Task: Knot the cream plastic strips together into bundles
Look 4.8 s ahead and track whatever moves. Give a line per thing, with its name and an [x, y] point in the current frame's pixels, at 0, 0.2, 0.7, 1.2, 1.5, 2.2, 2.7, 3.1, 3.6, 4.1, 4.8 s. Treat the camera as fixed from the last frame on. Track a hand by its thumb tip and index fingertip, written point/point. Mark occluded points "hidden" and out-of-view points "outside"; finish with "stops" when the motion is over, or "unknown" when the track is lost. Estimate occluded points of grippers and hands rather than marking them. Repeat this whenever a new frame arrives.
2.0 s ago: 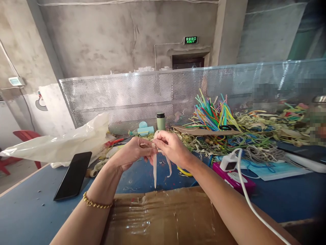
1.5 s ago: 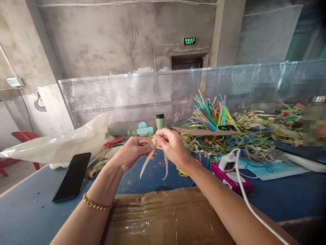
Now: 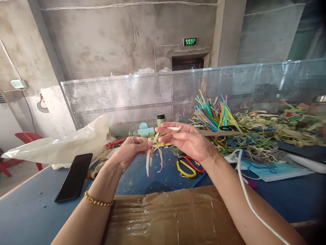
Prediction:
knotted cream plastic strips: [154, 144] [155, 145] [155, 147] [155, 148] [156, 148] [157, 149] [157, 152] [156, 153] [161, 154] [169, 166] [164, 152]
left hand: [155, 144]/[152, 151] [156, 145]/[154, 153] [156, 143]/[153, 152] [157, 145]/[156, 153] [157, 146]/[155, 153] [159, 149]/[155, 157] [159, 151]/[156, 158] [161, 153]/[161, 157] [166, 162]/[163, 166] [173, 174]/[167, 182] [168, 156]/[168, 161]
right hand: [174, 131]/[163, 127] [171, 127]/[165, 129] [164, 133]/[163, 135] [159, 142]/[158, 145] [159, 141]/[160, 146] [160, 144]/[160, 150] [157, 144]/[156, 148] [155, 147]/[157, 151] [157, 142]/[158, 143] [167, 127]/[167, 129] [163, 134]/[162, 137]

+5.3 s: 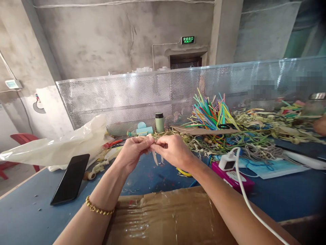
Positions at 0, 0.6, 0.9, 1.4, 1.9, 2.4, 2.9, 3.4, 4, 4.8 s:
knotted cream plastic strips: [154, 148] [151, 146] [149, 148] [156, 155] [160, 149] [159, 149] [156, 147] stops
left hand: [156, 139]/[155, 145] [152, 135]/[150, 144] [151, 134]/[148, 143] [164, 150]/[161, 158] [162, 148]/[161, 159] [162, 148]/[160, 157] [160, 145]/[156, 154] [161, 147]/[157, 155] [159, 145]/[158, 147] [160, 140]/[152, 149]
right hand: [152, 144]/[160, 154] [152, 147]/[158, 156] [150, 149]/[157, 158] [154, 142]/[158, 150] [155, 139]/[159, 143] [156, 137]/[159, 147] [157, 142]/[158, 145] [156, 139]/[158, 143] [157, 136]/[159, 140] [155, 135]/[158, 139]

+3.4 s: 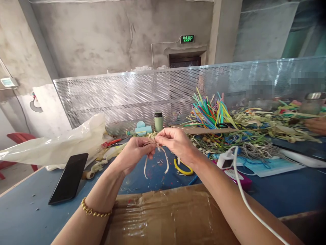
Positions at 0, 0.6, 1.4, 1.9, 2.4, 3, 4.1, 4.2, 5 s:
left hand: [159, 146]/[156, 154] [158, 144]/[157, 146] [158, 139]/[151, 147] [160, 138]/[153, 147] [161, 140]/[154, 149] [156, 136]/[148, 148] [151, 133]/[145, 142] [151, 133]/[146, 142] [158, 139]/[152, 146]
right hand: [155, 138]/[157, 142] [155, 135]/[158, 139] [154, 134]/[157, 138] [154, 132]/[157, 136] [156, 130]/[156, 134] [160, 128]/[160, 134] [157, 135]/[158, 142] stops

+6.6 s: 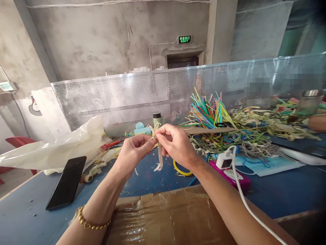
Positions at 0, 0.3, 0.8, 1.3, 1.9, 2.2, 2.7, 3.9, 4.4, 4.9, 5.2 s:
left hand: [157, 139]/[154, 147] [155, 140]/[151, 145] [152, 145]/[150, 145] [155, 140]/[153, 147] [154, 140]/[153, 145] [154, 141]/[153, 146] [152, 143]/[151, 147] [152, 141]/[152, 145] [154, 141]/[155, 143] [156, 141]/[157, 146] [158, 140]/[157, 145]
right hand: [157, 135]/[156, 138] [154, 138]/[154, 140] [152, 139]/[154, 144] [154, 136]/[154, 139] [153, 136]/[156, 140] [154, 135]/[158, 141] [154, 134]/[158, 139] [155, 136]/[157, 142] [155, 137]/[158, 143] [155, 135]/[160, 142] [156, 133]/[160, 140]

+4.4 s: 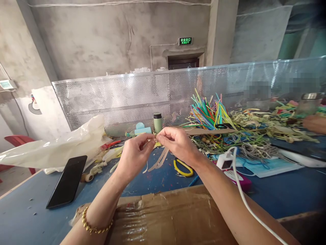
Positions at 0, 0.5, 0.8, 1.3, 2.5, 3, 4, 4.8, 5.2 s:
left hand: [155, 141]/[157, 143] [158, 141]/[158, 146] [159, 140]/[158, 145] [160, 139]/[156, 145] [156, 143]/[161, 131] [156, 145]/[158, 146] [159, 142]/[160, 143] [154, 139]/[153, 142] [160, 146]/[159, 148]
right hand: [157, 137]/[159, 143] [157, 136]/[161, 142] [158, 134]/[162, 140] [158, 133]/[161, 140] [155, 136]/[160, 144] [158, 137]/[161, 140] [159, 131]/[157, 136] [158, 135]/[158, 142] [157, 133]/[159, 143]

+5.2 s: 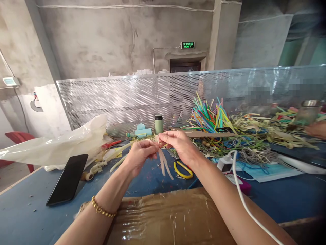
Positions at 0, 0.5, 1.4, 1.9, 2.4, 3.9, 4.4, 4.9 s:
knotted cream plastic strips: [159, 148] [162, 150] [160, 146] [161, 147] [163, 148] [161, 149] [152, 145] [154, 142]
left hand: [162, 147]/[160, 149] [164, 151]/[163, 153] [159, 150]/[160, 147] [157, 143]/[161, 143] [165, 151]/[161, 149] [163, 149]/[163, 154] [150, 136]/[151, 137] [152, 137]/[154, 140]
right hand: [158, 135]/[160, 144] [160, 136]/[162, 140] [163, 131]/[165, 132] [166, 127]/[166, 128] [165, 129]/[164, 130] [162, 137]/[161, 139] [163, 146]/[161, 150] [162, 138]/[160, 140]

